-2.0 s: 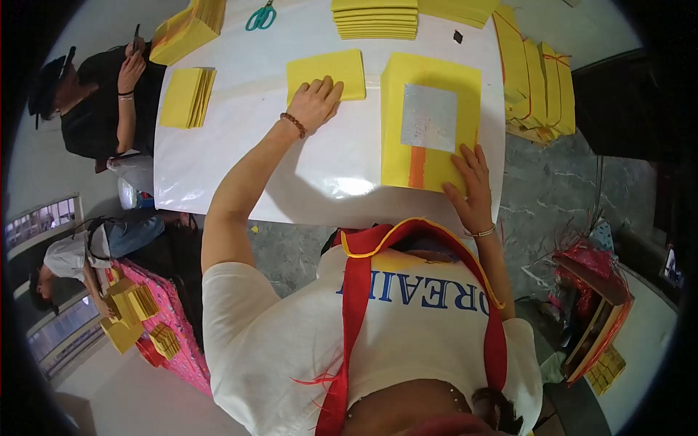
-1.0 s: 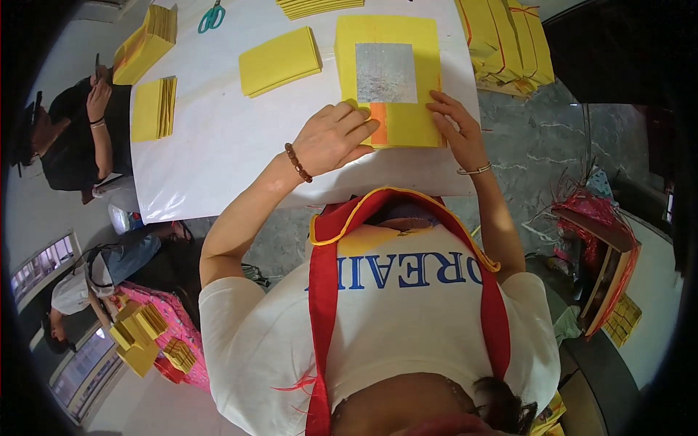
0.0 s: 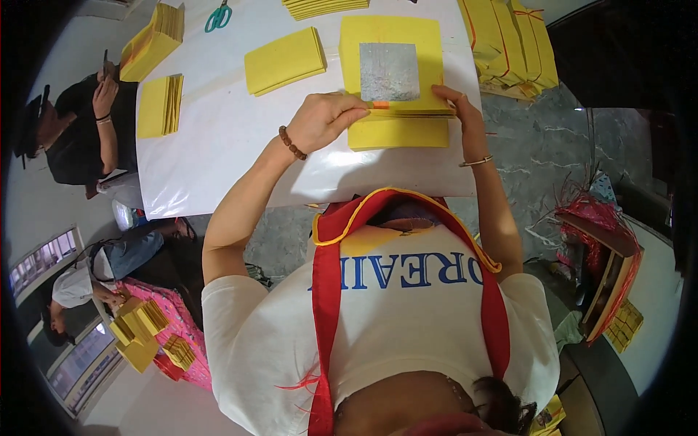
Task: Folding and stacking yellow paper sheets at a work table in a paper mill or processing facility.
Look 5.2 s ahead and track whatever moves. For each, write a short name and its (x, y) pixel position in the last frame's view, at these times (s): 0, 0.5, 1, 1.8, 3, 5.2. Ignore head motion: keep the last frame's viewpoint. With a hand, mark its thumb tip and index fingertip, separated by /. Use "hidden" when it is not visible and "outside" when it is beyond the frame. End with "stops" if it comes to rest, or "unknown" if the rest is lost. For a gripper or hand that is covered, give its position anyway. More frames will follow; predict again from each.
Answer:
bunch of yellow paper sheets with silver foil: (390, 70) (390, 69) (390, 70) (392, 105) (391, 76) (281, 56)
left hand: (363, 116)/(363, 108) (363, 111)/(363, 115) (361, 110)/(361, 115) (352, 136)/(366, 124) (398, 128)/(401, 88) (286, 86)/(289, 60)
right hand: (459, 95)/(435, 91) (463, 93)/(436, 89) (462, 94)/(438, 88) (436, 138)/(432, 127) (428, 92)/(434, 74) (424, 134)/(423, 106)

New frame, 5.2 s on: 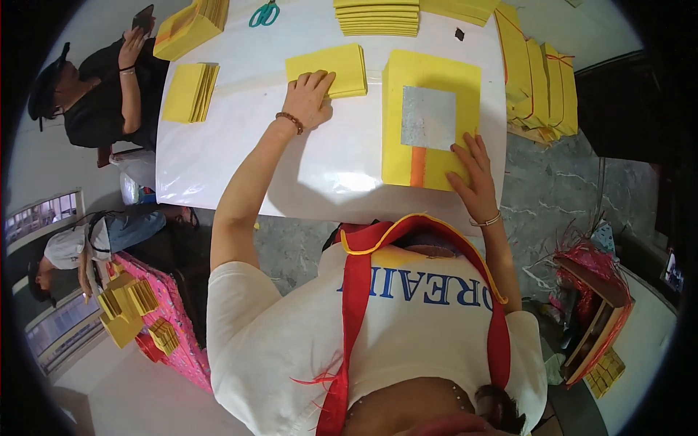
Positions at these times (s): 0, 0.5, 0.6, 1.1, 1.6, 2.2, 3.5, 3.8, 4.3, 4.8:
bunch of yellow paper sheets with silver foil: (431, 120) (431, 120) (431, 120) (431, 120) (431, 120) (431, 118) (432, 115) (431, 114) (434, 136) (430, 127)
left hand: (323, 100)/(331, 75) (398, 162)/(408, 133) (403, 189)/(416, 154) (405, 188)/(418, 145) (405, 184)/(417, 147) (406, 169)/(404, 163) (405, 157)/(399, 159) (401, 155)/(400, 157) (382, 148)/(407, 139) (394, 130)/(392, 124)
right hand: (450, 174)/(454, 148) (449, 173)/(455, 147) (448, 171)/(454, 145) (483, 152)/(486, 122) (494, 162)/(480, 130) (482, 159)/(458, 150) (495, 159)/(461, 147) (459, 167)/(458, 151) (465, 164)/(470, 147) (461, 146)/(467, 126)

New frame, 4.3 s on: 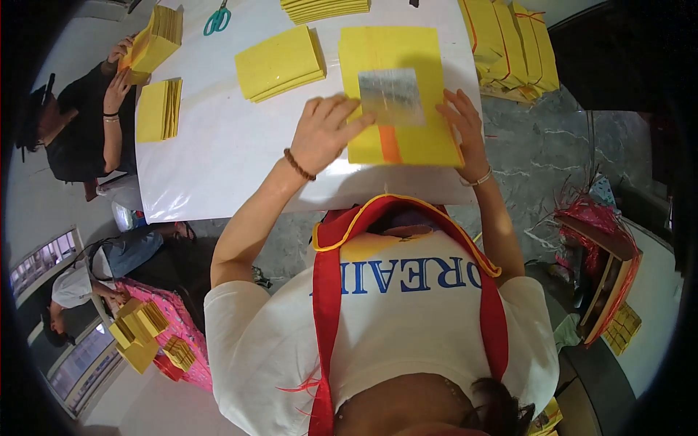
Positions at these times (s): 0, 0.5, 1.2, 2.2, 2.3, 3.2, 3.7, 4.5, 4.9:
bunch of yellow paper sheets with silver foil: (396, 105) (393, 97) (393, 92) (391, 82) (384, 74) (279, 62) (279, 62) (272, 60) (272, 60)
left hand: (347, 127)/(370, 114) (357, 108)/(356, 102) (395, 138)/(402, 102) (379, 110)/(389, 88) (366, 98)/(377, 75) (288, 86)/(286, 65) (288, 79)/(284, 64) (371, 145)/(371, 131) (368, 133)/(367, 130)
right hand: (438, 129)/(439, 111) (429, 111)/(433, 90) (425, 111)/(432, 85) (457, 112)/(470, 85) (457, 114)/(469, 86) (441, 130)/(444, 110) (434, 126)/(439, 100) (452, 113)/(433, 109) (462, 109)/(435, 104)

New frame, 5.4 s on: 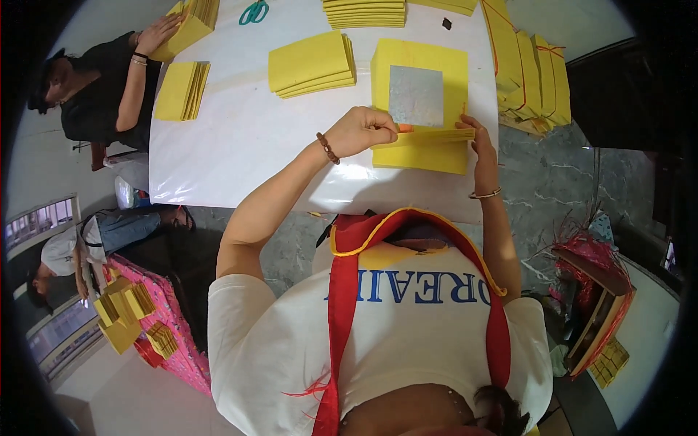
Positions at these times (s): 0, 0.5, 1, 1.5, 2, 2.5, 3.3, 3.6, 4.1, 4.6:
bunch of yellow paper sheets with silver foil: (419, 93) (419, 93) (420, 90) (419, 128) (418, 109) (419, 107) (419, 106) (420, 107) (418, 109) (294, 49)
left hand: (392, 137)/(392, 142) (393, 134)/(393, 139) (389, 143)/(398, 105) (376, 152)/(392, 141) (381, 116)/(381, 106) (380, 111)/(368, 92) (420, 151)/(432, 127) (418, 145)/(423, 123) (415, 138)/(425, 117) (293, 65)/(301, 43)
right hand: (482, 128)/(458, 125) (475, 131)/(466, 115) (457, 142)/(459, 127) (454, 167)/(451, 152) (450, 127)/(458, 105) (448, 120)/(456, 102) (431, 153)/(444, 117) (426, 161)/(440, 124) (457, 145)/(477, 109) (462, 141)/(485, 113)

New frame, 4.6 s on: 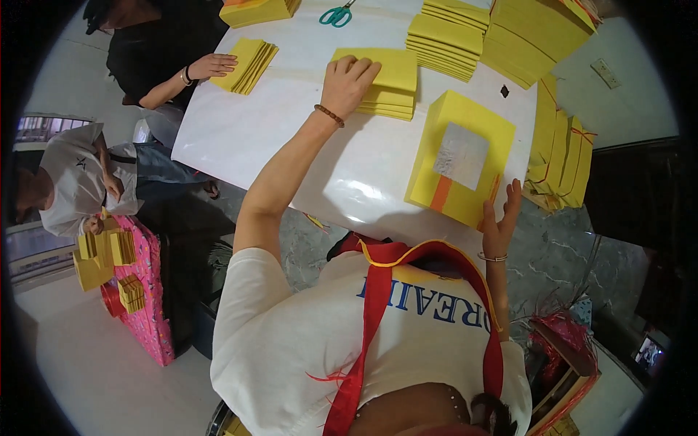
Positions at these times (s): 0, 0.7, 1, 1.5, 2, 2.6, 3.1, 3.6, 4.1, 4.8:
bunch of yellow paper sheets with silver foil: (375, 70) (379, 87) (379, 87) (379, 86) (380, 83) (384, 77) (383, 84) stops
left hand: (365, 82)/(380, 66) (376, 113)/(382, 91) (372, 110)/(381, 91) (373, 111)/(384, 92) (372, 111)/(381, 92) (381, 102)/(385, 82) (433, 178)/(442, 163) (428, 194)/(442, 175) (423, 204)/(441, 181) unknown
right hand: (488, 201)/(514, 182) (484, 204)/(488, 189) (483, 202)/(485, 188) (481, 201)/(484, 188) (479, 201)/(482, 188) (472, 198)/(475, 186) stops

